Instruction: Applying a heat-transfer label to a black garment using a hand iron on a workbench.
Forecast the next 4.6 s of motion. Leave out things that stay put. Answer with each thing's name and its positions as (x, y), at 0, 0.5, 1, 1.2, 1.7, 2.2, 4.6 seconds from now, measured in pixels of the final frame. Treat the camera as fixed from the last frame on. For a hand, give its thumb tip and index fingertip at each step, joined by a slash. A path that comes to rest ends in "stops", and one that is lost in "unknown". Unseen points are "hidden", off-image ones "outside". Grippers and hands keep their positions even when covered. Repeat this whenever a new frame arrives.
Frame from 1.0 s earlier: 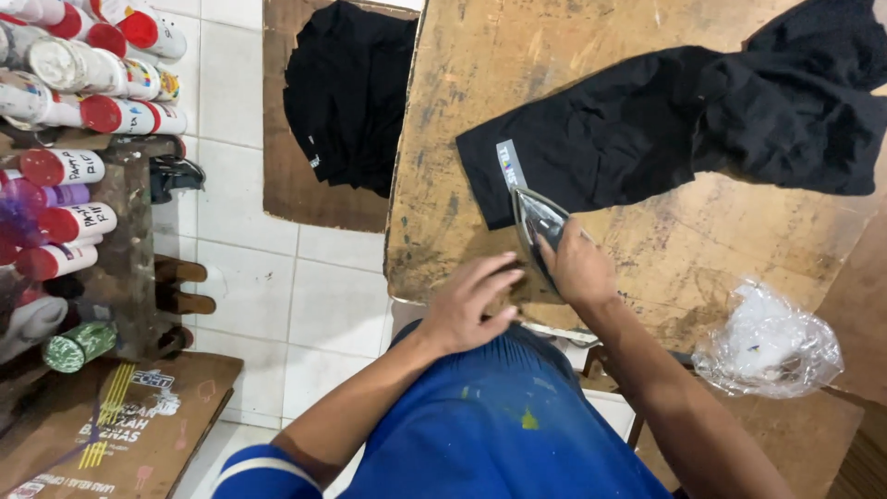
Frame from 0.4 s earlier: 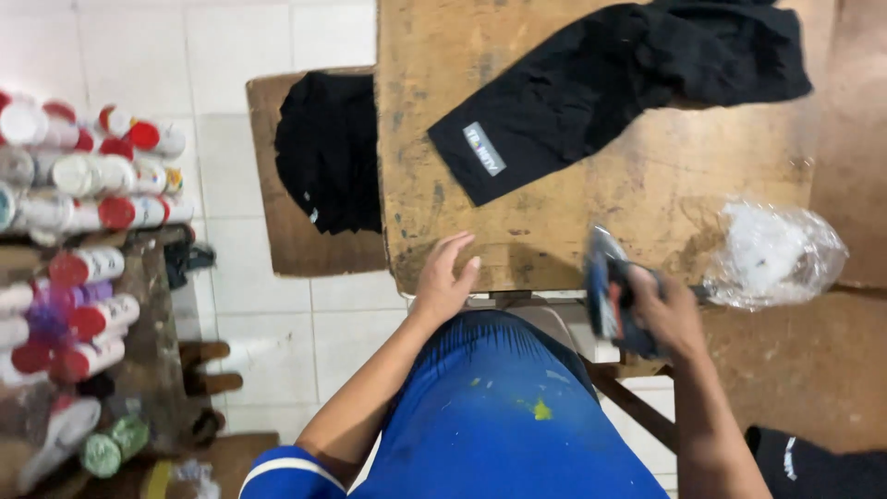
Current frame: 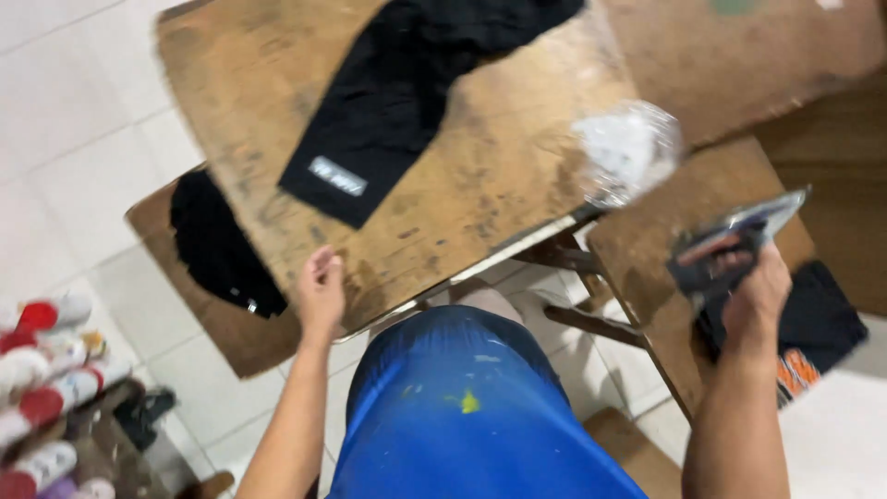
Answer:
hand iron: (730, 247) (722, 257) (715, 231) (715, 231) hidden hidden hidden
black garment with grey label: (405, 58) (405, 58) (405, 58) (415, 53) (419, 56) (417, 62) (31, 427)
left hand: (334, 260)/(330, 249) (301, 221)/(291, 216) (309, 190)/(312, 196) (311, 191)/(308, 201) (299, 199)/(302, 205) (308, 195)/(305, 205) outside
right hand: (750, 246)/(741, 243) (729, 281)/(699, 286) (557, 226)/(563, 248) (454, 85)/(460, 70) (441, 54)/(436, 40) (407, 43)/(431, 59) outside

